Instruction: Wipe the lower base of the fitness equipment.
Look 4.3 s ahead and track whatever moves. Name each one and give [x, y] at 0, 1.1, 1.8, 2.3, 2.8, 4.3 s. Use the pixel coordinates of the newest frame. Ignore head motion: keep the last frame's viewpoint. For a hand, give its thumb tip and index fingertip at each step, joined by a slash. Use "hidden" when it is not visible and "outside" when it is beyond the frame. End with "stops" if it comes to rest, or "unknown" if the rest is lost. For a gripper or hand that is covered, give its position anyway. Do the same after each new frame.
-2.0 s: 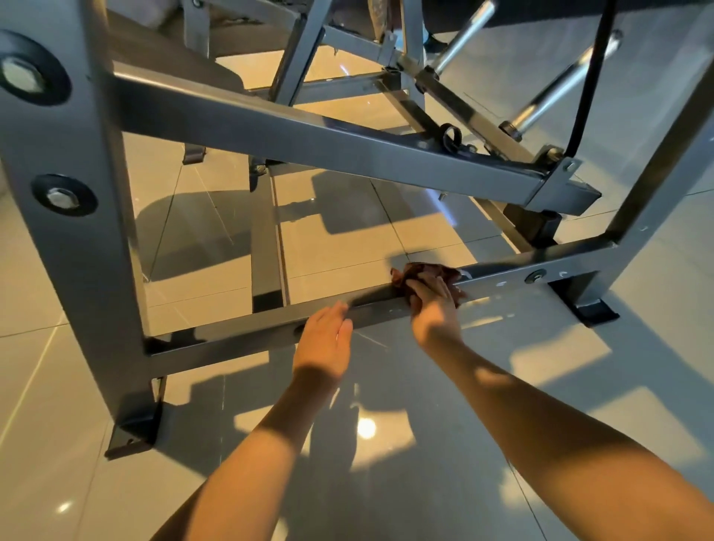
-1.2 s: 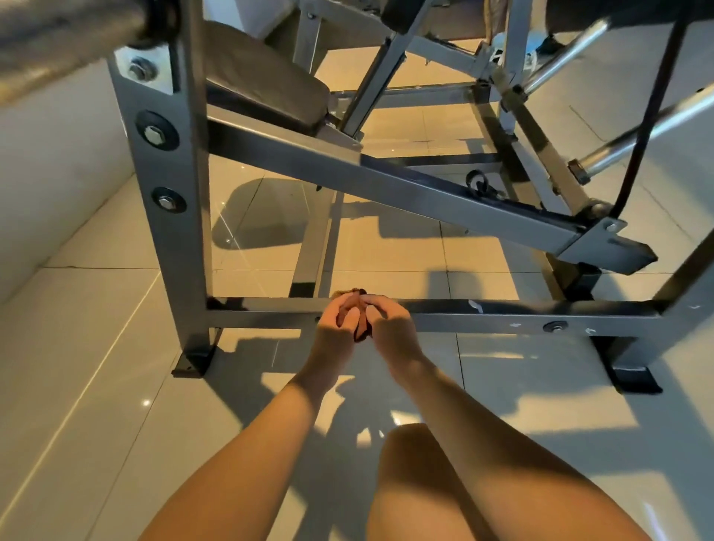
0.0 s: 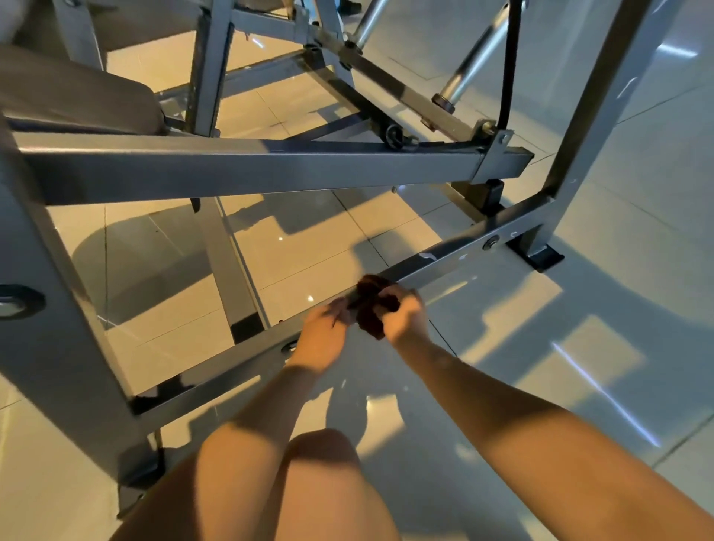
dark red cleaning cloth: [373, 303] [363, 322] [404, 296] [408, 296] [411, 281] [415, 257]
left hand: [341, 310]/[351, 304] [346, 314]/[347, 298] [346, 320]/[348, 302] [351, 312]/[352, 295] [376, 289]/[373, 280] [384, 282]/[381, 268]
right hand: [386, 309]/[382, 295] [379, 317]/[370, 306] [415, 290]/[414, 276] [419, 292]/[416, 280] [416, 280]/[411, 263] [416, 268]/[412, 253]

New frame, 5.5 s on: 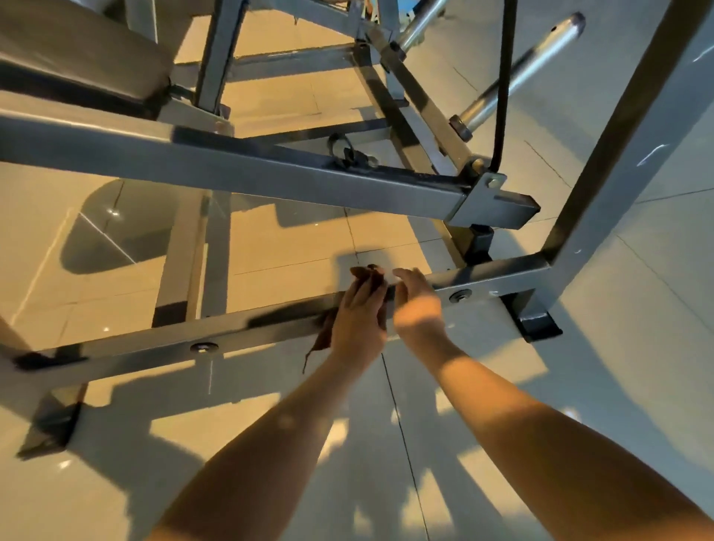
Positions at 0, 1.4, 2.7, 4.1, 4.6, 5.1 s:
dark red cleaning cloth: [363, 284] [329, 357] [417, 284] [395, 322] [417, 322] [429, 317]
left hand: [388, 306]/[385, 279] [303, 345]/[285, 336] [438, 293]/[426, 274] [400, 325]/[380, 315] [417, 318]/[402, 315] [419, 315]/[411, 310]
right hand: [400, 288]/[391, 279] [344, 312]/[327, 301] [449, 287]/[433, 278] [457, 289]/[444, 282] [465, 291]/[452, 283] [466, 292]/[452, 284]

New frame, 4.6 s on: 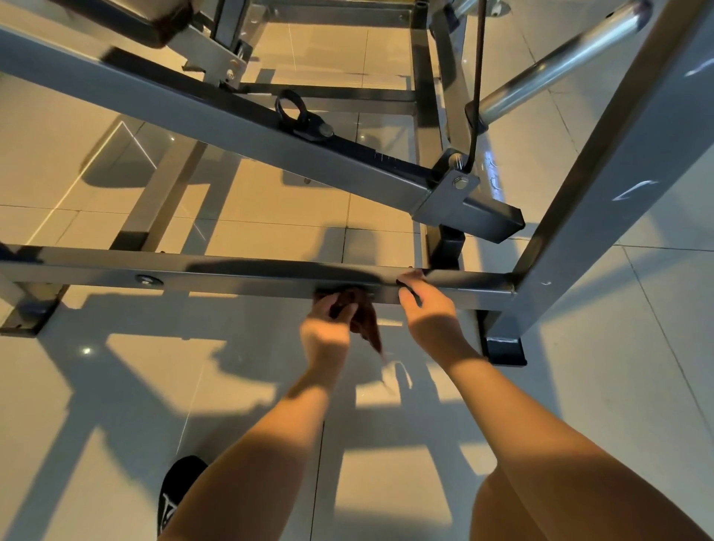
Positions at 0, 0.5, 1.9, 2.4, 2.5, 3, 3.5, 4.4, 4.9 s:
dark red cleaning cloth: [357, 311] [369, 310] [399, 284] [390, 296] [365, 295] [376, 290] [365, 304] [379, 291] [424, 301]
left hand: [356, 307]/[345, 300] [360, 305]/[352, 297] [347, 286]/[357, 271] [343, 278]/[359, 272] [342, 278]/[358, 272] [342, 274]/[357, 269] [344, 280]/[359, 272] [344, 278]/[360, 273] [388, 278]/[402, 272]
right hand: [406, 293]/[399, 282] [407, 295]/[399, 282] [402, 289]/[407, 281] [392, 301]/[400, 292] [352, 296]/[366, 286] [367, 301]/[371, 290] [358, 291]/[358, 292] [390, 292]/[406, 280] [415, 304]/[417, 294]

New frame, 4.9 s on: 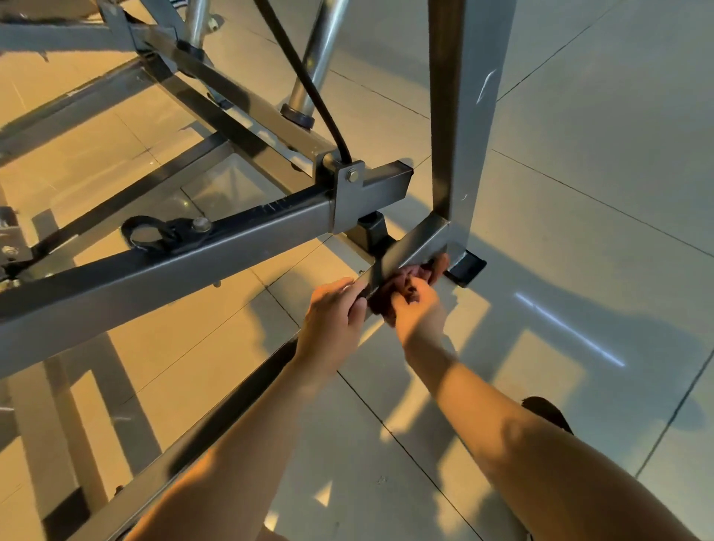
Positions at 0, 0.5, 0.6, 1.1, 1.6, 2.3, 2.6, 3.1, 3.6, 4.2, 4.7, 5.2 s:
dark red cleaning cloth: [399, 288] [402, 282] [412, 280] [429, 263] [425, 264] [407, 276] [414, 253] [387, 289] [293, 284] [491, 171] [473, 203] [475, 221]
left hand: [360, 297]/[363, 282] [385, 280]/[387, 265] [386, 281]/[387, 267] [384, 279]/[387, 269] [382, 280]/[387, 268] [381, 277]/[383, 263] [378, 278]/[379, 263] [374, 274]/[383, 252] [281, 294]/[269, 253] [437, 169]/[423, 148] [459, 181]/[445, 147] [459, 206]/[435, 190]
right hand: [395, 296]/[390, 287] [405, 267]/[398, 270] [425, 254]/[421, 254] [433, 254]/[436, 243] [431, 260]/[430, 252] [419, 258]/[408, 254] [397, 259]/[396, 249] [405, 269]/[387, 262] [301, 273]/[290, 247] [500, 168]/[512, 150] [475, 203]/[475, 192] [477, 224]/[477, 210]

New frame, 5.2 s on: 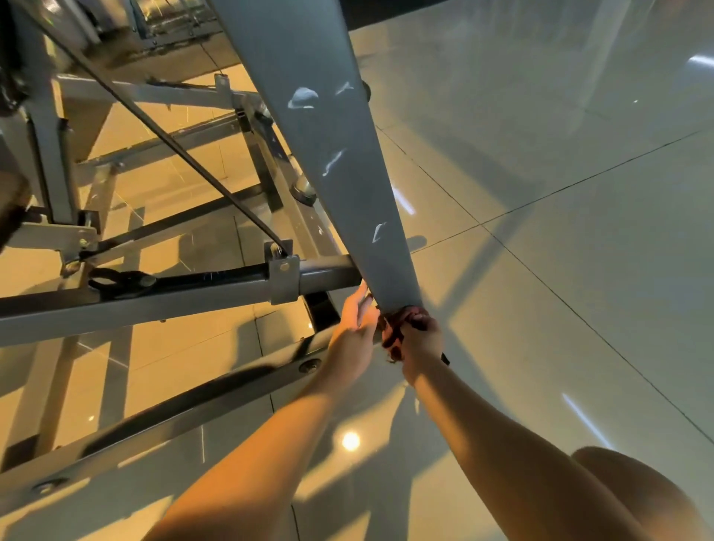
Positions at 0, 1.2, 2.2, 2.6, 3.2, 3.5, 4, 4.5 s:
dark red cleaning cloth: [402, 329] [368, 301] [364, 230] [366, 241] [340, 195] [336, 222] [343, 229] [320, 213]
left hand: [372, 315]/[364, 292] [349, 299]/[356, 277] [342, 243]/[344, 221] [330, 214]/[328, 198] [324, 202]/[337, 196] [288, 182]/[288, 148] [278, 169]/[284, 135] [272, 158]/[285, 134]
right hand: [406, 331]/[404, 320] [370, 294]/[370, 290] [371, 209]/[371, 209] [373, 213]/[367, 211] [347, 171]/[339, 159] [345, 207]/[340, 202] [356, 188]/[354, 182] [340, 174]/[329, 170]

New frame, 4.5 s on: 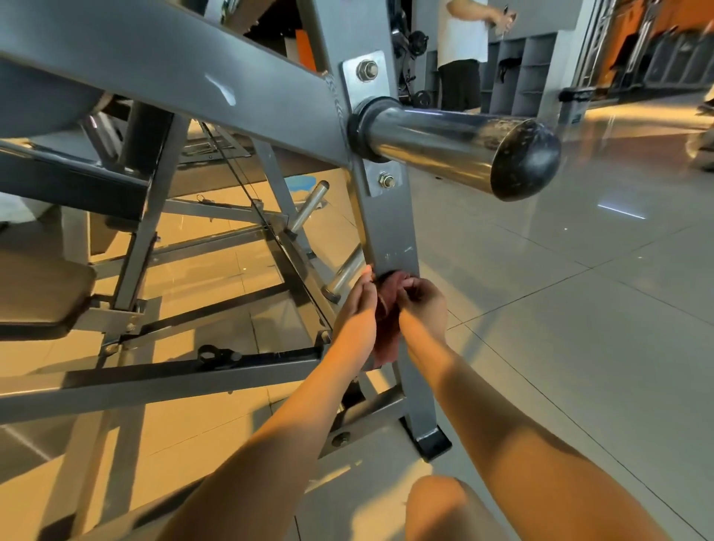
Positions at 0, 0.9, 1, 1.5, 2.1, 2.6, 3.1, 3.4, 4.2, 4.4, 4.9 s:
dark red cleaning cloth: [388, 312] [406, 309] [408, 305] [399, 288] [391, 278] [395, 277] [400, 326] [408, 370] [382, 369] [372, 337] [381, 329]
left hand: [369, 282]/[371, 268] [375, 284]/[375, 270] [376, 285]/[375, 271] [378, 285]/[374, 269] [372, 293]/[374, 278] [367, 292]/[373, 281] [380, 317]/[386, 313] [384, 328]/[386, 315] [378, 354]/[383, 338] [366, 323]/[360, 308] [390, 335]/[398, 334]
right hand: [400, 290]/[396, 289] [414, 274]/[417, 276] [413, 266]/[414, 268] [406, 251]/[408, 254] [390, 260]/[389, 256] [388, 274]/[385, 269] [404, 302]/[406, 301] [417, 351]/[417, 349] [385, 344]/[379, 344] [409, 308]/[411, 306] [411, 313]/[411, 320]

